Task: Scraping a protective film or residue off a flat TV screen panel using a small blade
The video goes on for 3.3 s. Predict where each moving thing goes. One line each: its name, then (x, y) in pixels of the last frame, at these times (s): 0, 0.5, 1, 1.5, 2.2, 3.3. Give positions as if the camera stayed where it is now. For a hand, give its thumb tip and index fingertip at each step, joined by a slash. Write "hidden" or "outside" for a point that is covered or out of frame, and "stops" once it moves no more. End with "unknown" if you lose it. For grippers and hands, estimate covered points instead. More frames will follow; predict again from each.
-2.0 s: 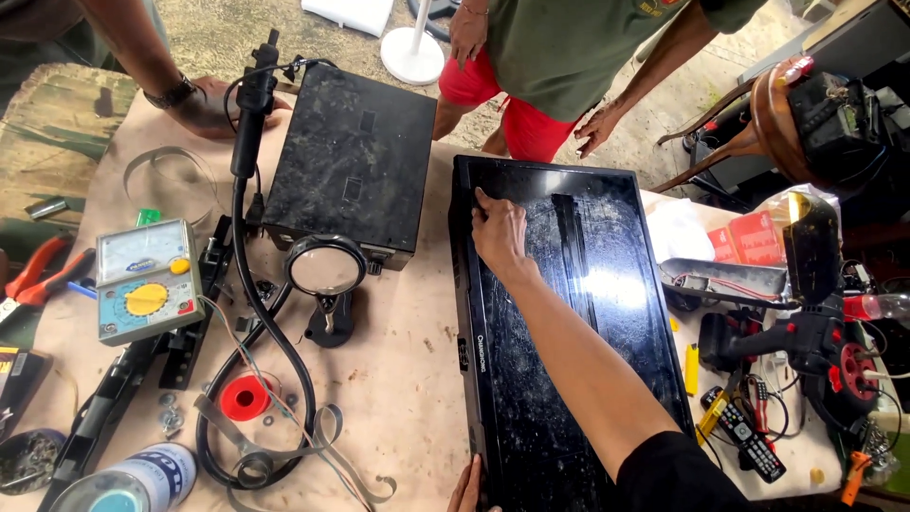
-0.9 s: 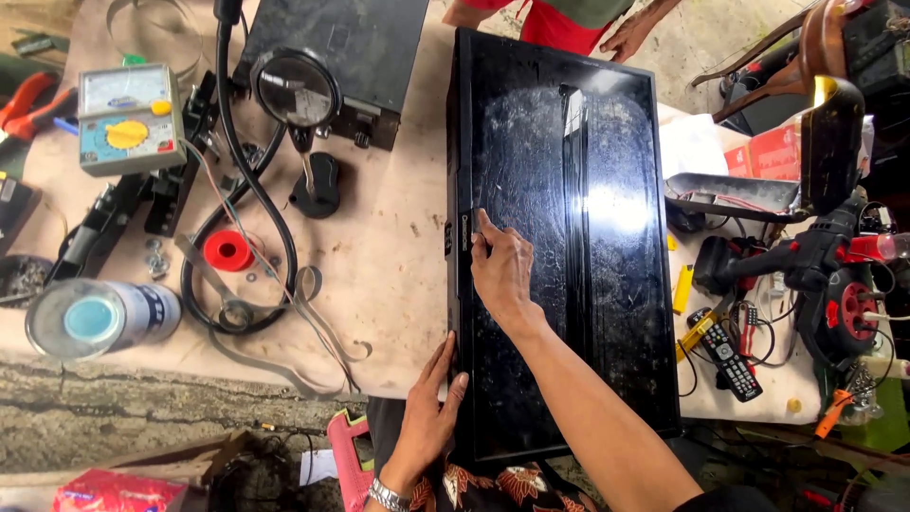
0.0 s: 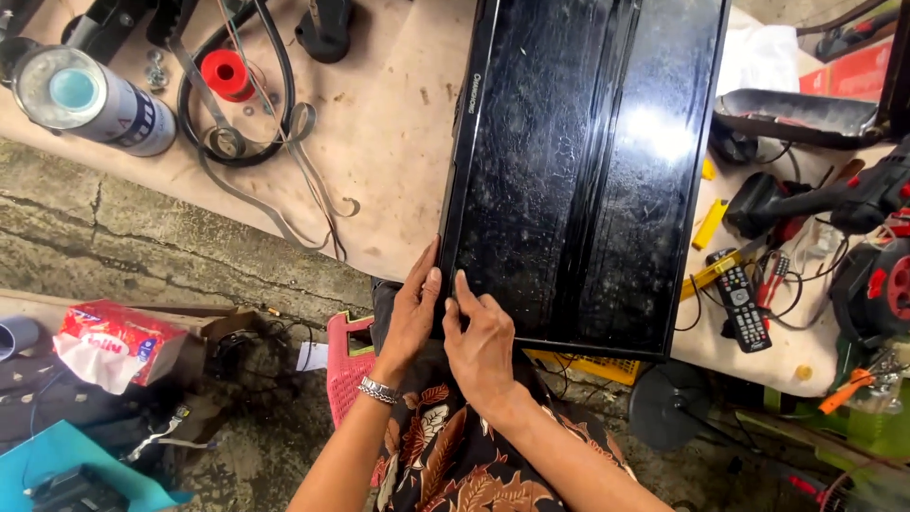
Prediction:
small steel cutter blade: (456, 284) (452, 331) (464, 328) (469, 331) (570, 342) (671, 350)
black flat-screen TV: (580, 149) (580, 149) (582, 138) (582, 128) (575, 131) (557, 153)
left hand: (437, 270)/(438, 236) (438, 273)/(439, 240) (433, 279)/(435, 247) (421, 281)/(433, 259) (426, 276)/(439, 261) (420, 278)/(432, 261)
right hand: (453, 305)/(462, 274) (452, 351)/(455, 316) (476, 336)/(458, 317) (488, 330)/(460, 328) (594, 344)/(562, 341) (703, 352)/(668, 346)

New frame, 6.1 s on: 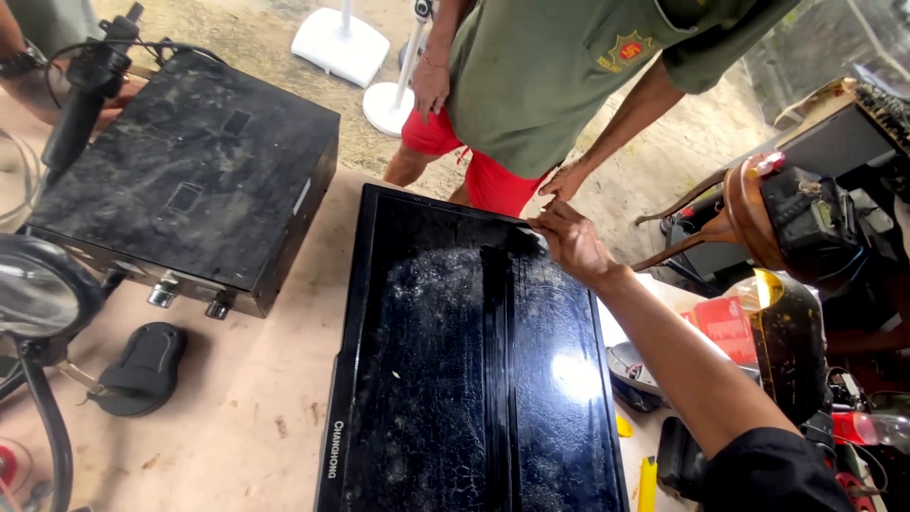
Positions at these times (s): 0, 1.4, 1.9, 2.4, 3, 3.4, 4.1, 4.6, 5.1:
small steel cutter blade: (537, 232) outside (557, 493) (514, 391) (473, 294) (464, 240) (466, 247) (461, 275) (454, 338)
right hand: (534, 225)/(531, 226) outside unknown

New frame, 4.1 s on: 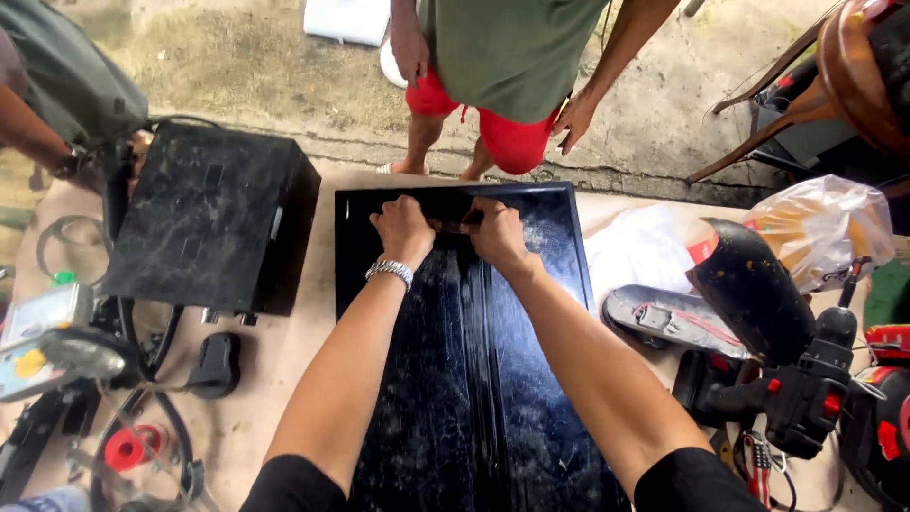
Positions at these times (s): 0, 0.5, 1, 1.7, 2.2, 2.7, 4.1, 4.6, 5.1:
small steel cutter blade: (452, 228) (452, 255) (456, 315) (457, 368) (444, 367) (458, 366) outside outside outside
short scrap of grey film: hidden hidden (447, 329) (448, 382) (460, 334) hidden hidden hidden hidden
long strip of grey film: hidden hidden hidden hidden hidden (454, 371) (460, 501) outside outside
left hand: (423, 232)/(422, 230) (424, 252)/(422, 249) (432, 306)/(421, 293) (438, 368)/(426, 370) (403, 319)/(431, 290) (438, 362)/(431, 364) (449, 511)/outside outside outside
right hand: (463, 231)/(465, 226) (462, 253)/(465, 249) (465, 305)/(474, 300) (468, 356)/(473, 352) (463, 367)/(470, 366) (468, 364)/(470, 361) outside outside outside

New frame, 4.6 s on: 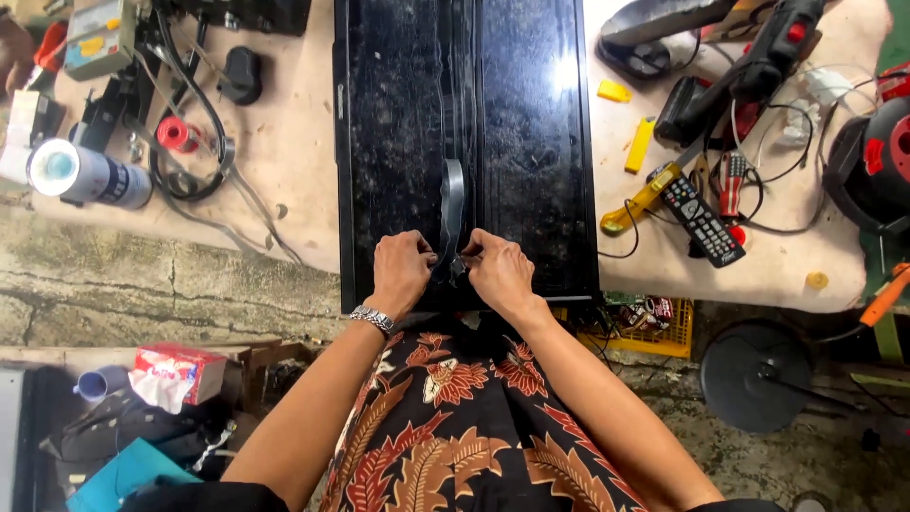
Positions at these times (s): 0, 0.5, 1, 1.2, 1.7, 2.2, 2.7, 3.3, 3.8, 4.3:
small steel cutter blade: (448, 260) (450, 284) (457, 291) (454, 288) (456, 270) (475, 141) outside outside outside outside
long strip of grey film: (451, 216) (447, 231) (467, 233) (447, 243) (190, 175) (224, 190) stops
left hand: (435, 257)/(427, 259) (435, 286)/(431, 286) (451, 267)/(447, 276) (439, 285)/(436, 292) (132, 165)/(117, 158) (369, 75)/(366, 55) outside outside outside outside
right hand: (470, 262)/(465, 263) (470, 297)/(475, 295) (467, 298)/(469, 293) (472, 286)/(476, 287) (480, 276)/(482, 278) (496, 150)/(494, 150) outside outside outside outside

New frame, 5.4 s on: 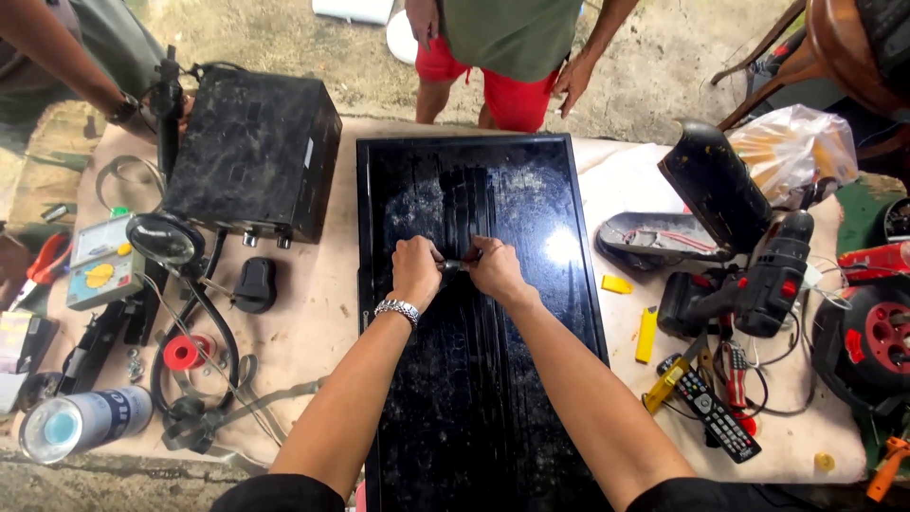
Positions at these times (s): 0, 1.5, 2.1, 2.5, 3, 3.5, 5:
small steel cutter blade: (454, 265) (463, 412) (467, 494) outside outside (536, 447) (497, 363)
long strip of grey film: (451, 269) (462, 375) (468, 428) (457, 462) (456, 459) (424, 446) hidden
left hand: (434, 269)/(443, 261) (451, 404)/(451, 401) (446, 483)/(451, 482) outside outside/(460, 500) (459, 451)/(455, 442) (472, 350)/(468, 313)
right hand: (461, 268)/(464, 266) (482, 420)/(480, 412) (494, 503)/(489, 506) outside outside (552, 441)/(554, 444) (524, 378)/(524, 372)

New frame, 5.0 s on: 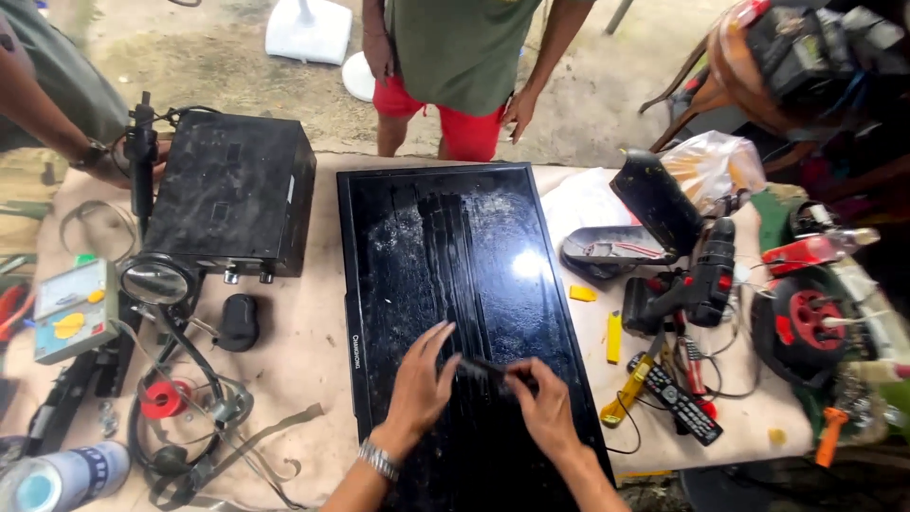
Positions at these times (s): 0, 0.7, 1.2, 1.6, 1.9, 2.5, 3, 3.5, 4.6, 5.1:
small steel cutter blade: (482, 368) (474, 192) (464, 192) (465, 203) (469, 214) (475, 245) (483, 267) (492, 272) (482, 272) (485, 289)
short curl of grey film: hidden hidden hidden hidden hidden (474, 248) (476, 266) (481, 275) stops
left hand: (459, 357)/(452, 323) (463, 192)/(459, 189) (451, 191)/(446, 191) (449, 205)/(447, 203) (449, 214)/(449, 214) (463, 243)/(455, 242) (463, 269)/(457, 265) (490, 271)/(475, 273) (469, 269)/(465, 270) (467, 291)/(465, 285)
right hand: (508, 379)/(508, 374) (484, 188)/(483, 184) (477, 188)/(477, 186) (476, 197)/(477, 197) (479, 209)/(481, 208) (485, 242)/(487, 241) (486, 268)/(493, 266) (494, 269)/(498, 269) (495, 270)/(498, 270) (501, 287)/(504, 287)

